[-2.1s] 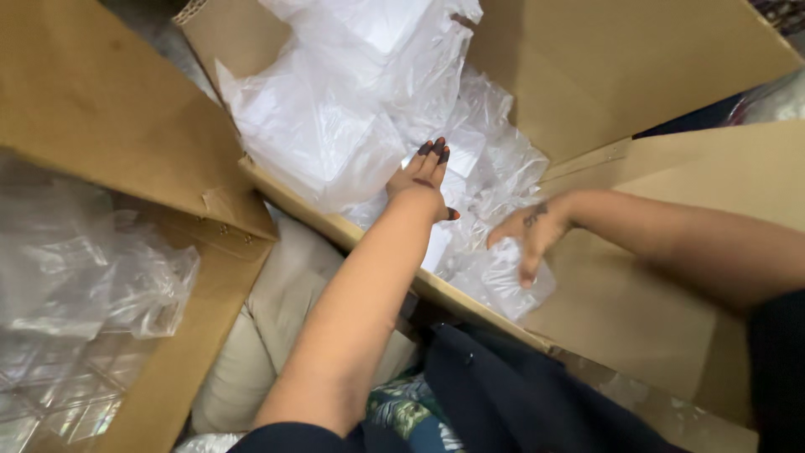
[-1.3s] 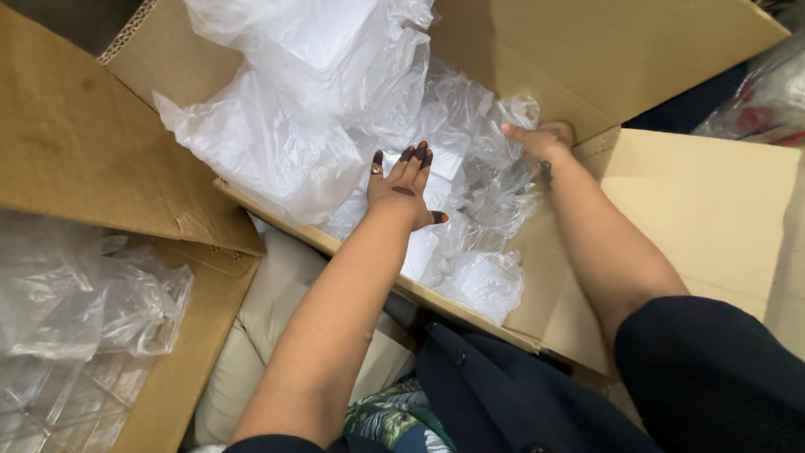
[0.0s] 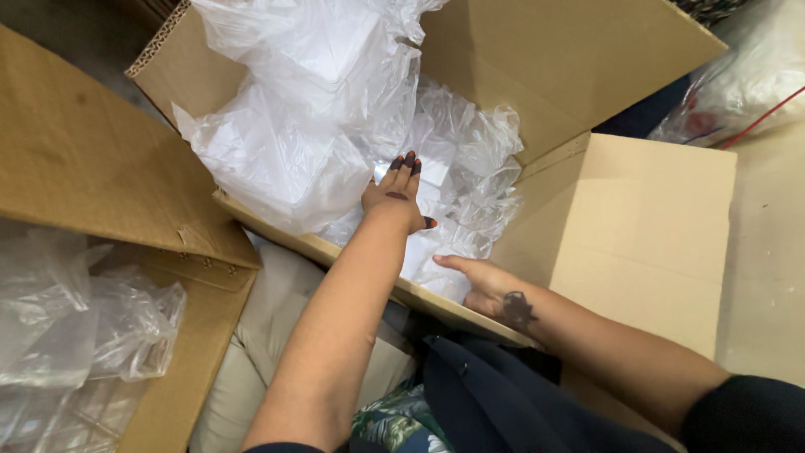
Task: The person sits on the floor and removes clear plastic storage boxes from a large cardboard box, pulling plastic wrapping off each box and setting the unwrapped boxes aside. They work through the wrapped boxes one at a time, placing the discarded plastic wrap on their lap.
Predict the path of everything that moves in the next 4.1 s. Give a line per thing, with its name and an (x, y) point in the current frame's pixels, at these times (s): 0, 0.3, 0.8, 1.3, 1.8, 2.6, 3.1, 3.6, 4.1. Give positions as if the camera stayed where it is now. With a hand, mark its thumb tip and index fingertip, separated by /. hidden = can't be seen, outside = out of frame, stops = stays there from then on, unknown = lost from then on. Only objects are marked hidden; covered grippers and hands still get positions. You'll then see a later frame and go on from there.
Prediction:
plastic-wrapped clear box: (450, 274) (453, 255) (471, 231) (483, 201) (465, 172) (458, 142) (477, 135) (480, 166) (476, 175)
left hand: (436, 226)/(415, 162) (434, 222)/(414, 162) (462, 198)/(434, 172) (478, 187)/(450, 170) (431, 149)/(386, 146) (449, 145)/(423, 127) (468, 170)/(433, 136) (418, 212)/(417, 186) (415, 247)/(416, 229)
right hand: (438, 261)/(428, 263) (457, 218)/(439, 229) (465, 231)/(498, 209) (502, 188)/(496, 176) (452, 191)/(464, 200) (437, 192)/(465, 113) (466, 188)/(472, 124) (459, 207)/(468, 137) (423, 155)/(467, 104)

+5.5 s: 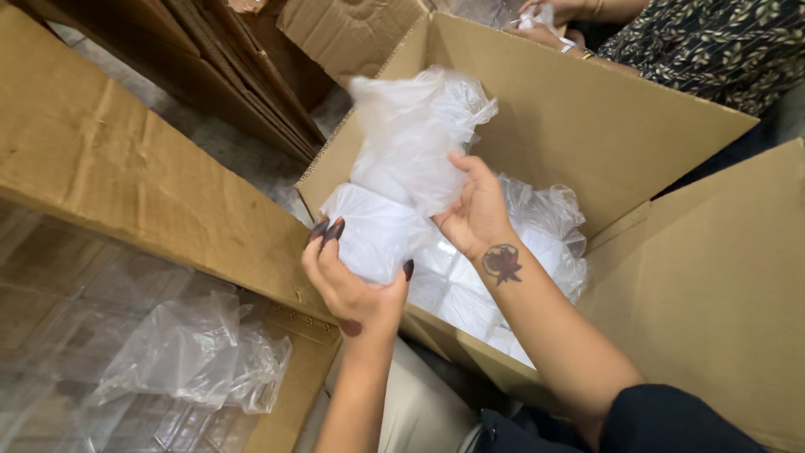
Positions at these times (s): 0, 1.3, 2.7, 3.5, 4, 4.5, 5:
plastic-wrapped clear box: (380, 226) (593, 234) (584, 221) (585, 241) (575, 231) stops
plastic-wrapped clear box: (399, 162) (399, 162) (399, 162) (399, 162) (399, 162) (399, 162) (407, 123)
left hand: (403, 258)/(337, 225) (505, 328)/(483, 280) (505, 335)/(475, 339) (497, 342)/(462, 345) (505, 339)/(471, 341) (491, 328)/(483, 316) (506, 335)/(465, 340)
right hand: (456, 158)/(428, 150) (602, 238)/(586, 230) (605, 194)/(590, 199) (590, 215)/(567, 238) (530, 197)/(585, 203) (402, 169)/(459, 145) (406, 92)/(420, 106)

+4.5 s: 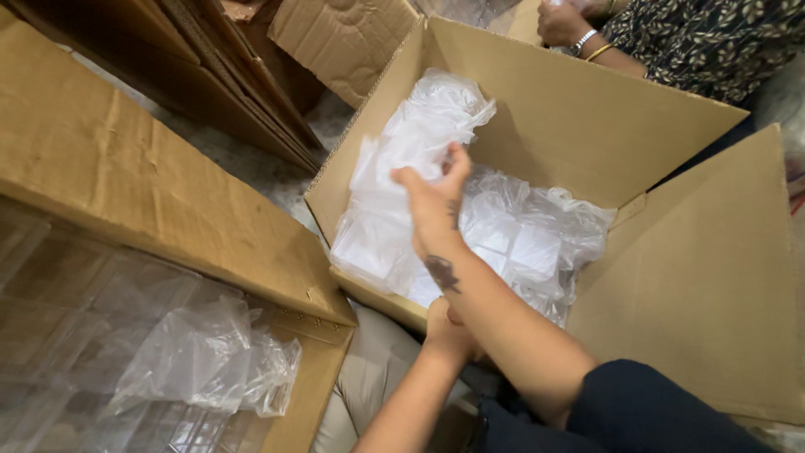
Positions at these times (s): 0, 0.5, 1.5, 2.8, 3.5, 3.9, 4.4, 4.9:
plastic-wrapped clear box: (392, 174) (406, 121) (563, 222) (569, 284) (570, 259) (578, 257) stops
plastic-wrapped clear box: (447, 108) (447, 108) (447, 108) (447, 108) (447, 108) (447, 108) (447, 108) (429, 105)
left hand: (494, 319)/(487, 308) (510, 324)/(470, 332) (513, 323)/(479, 327) stops
right hand: (402, 167)/(455, 142) (402, 93)/(415, 106) (585, 217)/(583, 218) (590, 323)/(584, 288) (576, 217)/(581, 206) (575, 308)/(576, 309) (527, 326)/(539, 313) (436, 61)/(438, 73)

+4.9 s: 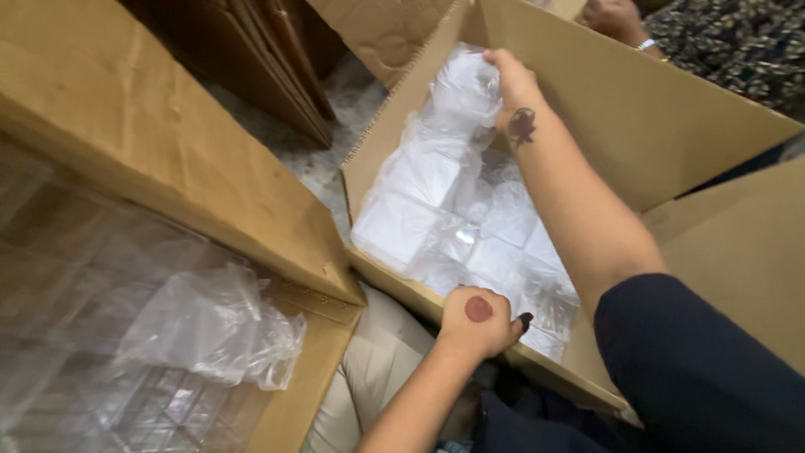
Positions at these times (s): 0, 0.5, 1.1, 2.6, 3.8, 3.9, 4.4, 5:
plastic-wrapped clear box: (468, 86) (484, 146) (545, 232) hidden hidden hidden hidden hidden
plastic-wrapped clear box: (396, 230) (396, 230) (396, 230) (405, 203) (538, 191) (543, 192) (526, 215) (580, 332)
plastic-wrapped clear box: (428, 171) (428, 171) (428, 171) (428, 171) (449, 133) (456, 136) (478, 185) hidden
left hand: (523, 320)/(494, 322) (423, 253)/(369, 212) (506, 311)/(474, 247) (420, 266)/(393, 227) (449, 188)/(446, 153) (459, 172)/(436, 135) (448, 205)/(448, 175) (514, 329)/(481, 314)
right hand: (479, 38)/(476, 52) (504, 132)/(501, 120) (550, 231)/(533, 223) (438, 183)/(451, 175) (560, 194)/(537, 177) (561, 196)/(539, 177) (536, 194)/(499, 184) (588, 330)/(569, 321)

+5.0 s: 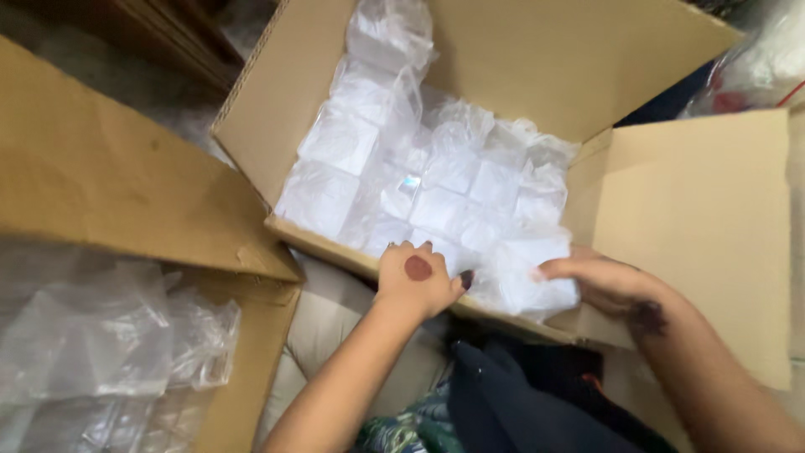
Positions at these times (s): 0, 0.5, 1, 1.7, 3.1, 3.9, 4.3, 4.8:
plastic-wrapped clear box: (94, 337) (94, 337) (94, 337) (52, 356) (534, 248) (547, 252) (555, 260) (544, 269)
left hand: (466, 279)/(432, 268) (489, 268)/(462, 281) (66, 389)/(58, 336) (137, 334)/(116, 266) (474, 322)/(467, 291) (465, 308)/(462, 298) (460, 314)/(462, 296) (462, 326)/(461, 300)
right hand: (536, 270)/(517, 262) (497, 280)/(490, 295) (507, 263)/(535, 271) (495, 240)/(521, 211) (556, 288)/(535, 206) (557, 289)/(555, 225) (575, 280)/(547, 260) (559, 276)/(548, 271)

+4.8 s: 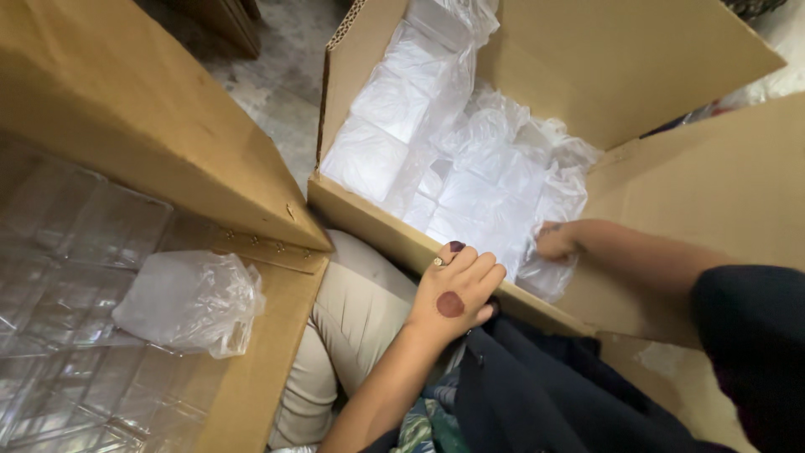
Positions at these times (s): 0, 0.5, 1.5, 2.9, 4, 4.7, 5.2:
plastic-wrapped clear box: (547, 264) (538, 271) (535, 283) hidden hidden hidden hidden
plastic-wrapped clear box: (191, 302) (191, 302) (141, 295) (567, 247) (488, 192) (476, 188) (481, 190)
left hand: (489, 309)/(495, 283) (460, 297)/(469, 268) (194, 286)/(189, 250) (569, 297)/(512, 225) (475, 219)/(462, 156) (483, 217)/(466, 157) (482, 218)/(464, 158)
right hand: (561, 272)/(550, 267) (546, 289)/(537, 285) (523, 259)/(491, 223) (588, 254)/(554, 208) (523, 310)/(505, 333) (481, 301)/(466, 308) (487, 298)/(473, 319)

